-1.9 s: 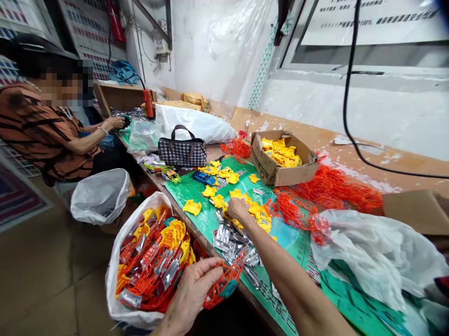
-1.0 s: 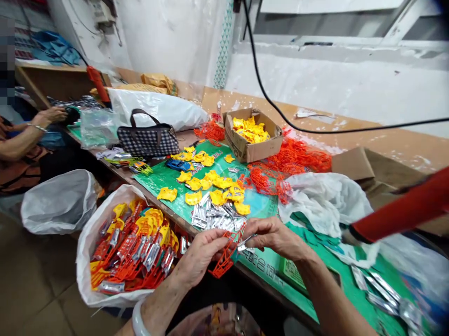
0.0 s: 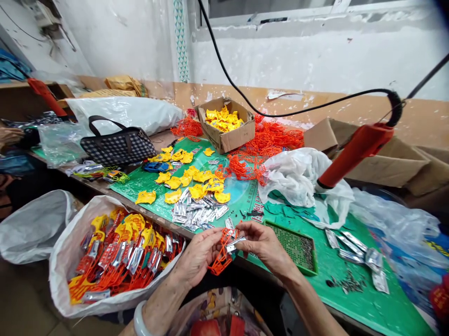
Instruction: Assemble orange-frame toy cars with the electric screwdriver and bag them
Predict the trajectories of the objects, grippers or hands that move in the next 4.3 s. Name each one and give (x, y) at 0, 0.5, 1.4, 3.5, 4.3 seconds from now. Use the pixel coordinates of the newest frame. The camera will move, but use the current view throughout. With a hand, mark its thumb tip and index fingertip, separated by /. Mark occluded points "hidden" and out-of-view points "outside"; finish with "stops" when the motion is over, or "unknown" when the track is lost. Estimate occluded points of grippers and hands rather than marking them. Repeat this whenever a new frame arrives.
orange toy car frame: (222, 253) (220, 251) (221, 248) (238, 250) (242, 241)
silver toy car side piece: hidden hidden hidden (330, 232) (278, 244)
left hand: (226, 233)/(231, 233) (225, 233)/(228, 232) (222, 231)/(223, 230) (235, 240)/(230, 231) (241, 229)/(239, 226)
right hand: (234, 245)/(236, 231) (233, 244)/(236, 227) (234, 242)/(236, 231) (325, 233)/(331, 232) (279, 250)/(285, 250)

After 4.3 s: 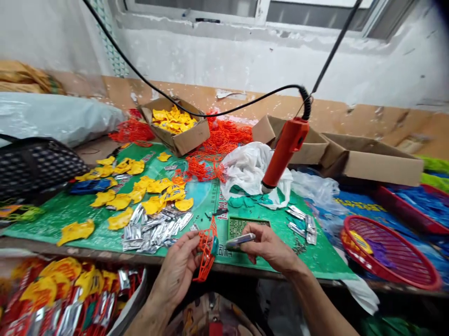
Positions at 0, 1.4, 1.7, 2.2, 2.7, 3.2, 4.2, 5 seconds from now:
orange toy car frame: (206, 250) (175, 276) (159, 282) (151, 277) (153, 278) (153, 270) (206, 240) (218, 240)
silver toy car side piece: hidden hidden hidden hidden (175, 199) (177, 194) (211, 252) hidden
left hand: (204, 238)/(202, 235) (178, 273)/(178, 256) (158, 276)/(161, 260) (149, 269)/(157, 256) (152, 269)/(160, 257) (153, 261)/(158, 249) (207, 250)/(213, 239) (204, 271)/(229, 254)

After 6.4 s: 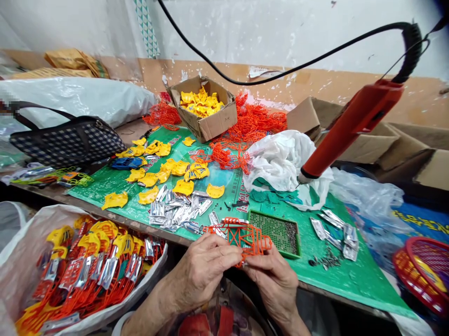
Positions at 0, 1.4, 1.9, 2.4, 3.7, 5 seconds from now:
orange toy car frame: (240, 240) (238, 250) (233, 247) (235, 232) (232, 236) (239, 262)
silver toy car side piece: hidden (247, 274) (238, 257) (231, 243) (223, 247) (237, 277)
left hand: (224, 263)/(246, 259) (235, 280)/(251, 281) (237, 274)/(238, 274) (218, 258)/(224, 249) (213, 257)/(221, 248) (223, 281)/(234, 284)
right hand: (243, 267)/(246, 263) (245, 284)/(252, 280) (243, 265)/(236, 254) (242, 257)/(237, 251) (244, 262)/(237, 254) (248, 286)/(242, 285)

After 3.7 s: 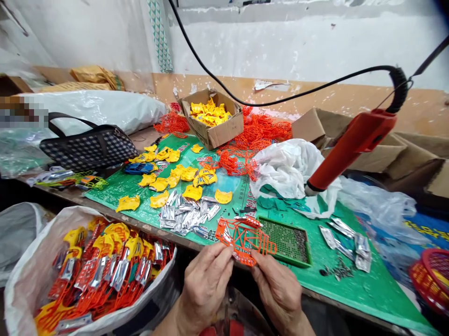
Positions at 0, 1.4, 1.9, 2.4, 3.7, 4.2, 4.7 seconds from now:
orange toy car frame: (244, 240) (252, 265) outside outside (242, 294) (245, 294) (250, 312)
silver toy car side piece: (235, 250) (250, 280) outside outside (245, 278) (245, 276) (248, 294)
red electric screwdriver: (349, 151) (349, 151) (349, 151) (349, 151) (324, 190) stops
left hand: (226, 259)/(235, 251) (237, 283)/(248, 287) outside outside (254, 282)/(261, 279) (254, 278)/(259, 270) (253, 293)/(256, 292)
right hand: (257, 266)/(249, 257) (261, 290)/(255, 289) unknown

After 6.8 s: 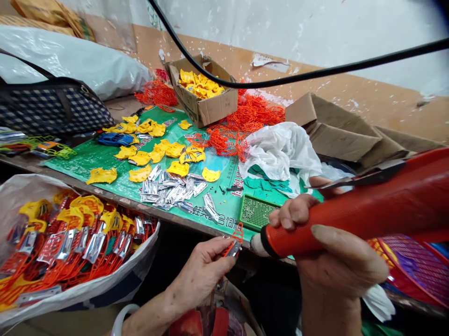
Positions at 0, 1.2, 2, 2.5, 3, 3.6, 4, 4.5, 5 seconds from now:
orange toy car frame: (230, 250) (227, 260) (222, 280) (222, 284) (234, 252) (243, 246) stops
silver toy car side piece: (233, 249) (231, 262) (227, 272) (227, 272) (232, 239) (240, 235) (239, 238) (241, 240) (242, 242)
red electric screwdriver: (358, 210) hidden hidden hidden (353, 177) (328, 171) (325, 170) (375, 165) hidden
left hand: (241, 260)/(249, 252) (235, 271)/(254, 258) (240, 276)/(247, 267) (242, 277)/(248, 268) (241, 242)/(242, 240) (252, 235)/(245, 237) (251, 232)/(241, 237) (253, 231)/(248, 237) (255, 234)/(250, 236)
right hand: (320, 228)/(320, 183) (306, 244)/(318, 211) (277, 248)/(298, 214) (278, 259)/(301, 227) (299, 177)/(306, 178) (286, 177)/(289, 178) (283, 177)/(287, 177) (309, 176)/(317, 170) (313, 226)/(327, 185)

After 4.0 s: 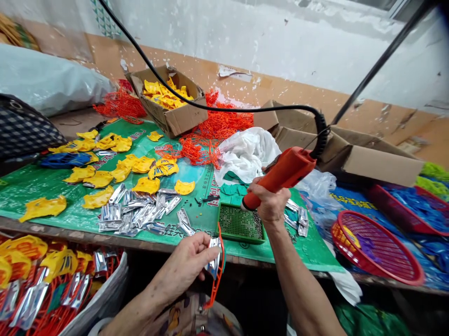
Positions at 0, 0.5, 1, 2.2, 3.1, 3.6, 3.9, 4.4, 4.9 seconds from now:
orange toy car frame: (217, 266) (218, 266) (217, 268) (218, 270) (199, 308) (161, 285) (161, 286) (161, 286) (172, 261)
silver toy car side piece: (213, 257) (215, 259) (217, 260) (218, 257) (185, 298) (140, 300) hidden hidden hidden
red electric screwdriver: (279, 177) (308, 174) hidden hidden (287, 139) (279, 109) stops
yellow toy car shell piece: (184, 187) (184, 187) (184, 187) (184, 187) (184, 187) (184, 187) (177, 186) (182, 254) (184, 260)
left hand: (224, 247)/(216, 254) (226, 246)/(223, 253) (228, 249)/(225, 252) (224, 250)/(221, 253) (196, 291)/(205, 263) (161, 273)/(167, 250) unknown
right hand: (251, 185)/(256, 184) (269, 183)/(275, 176) (262, 244)/(273, 197) (242, 262)/(251, 236) unknown

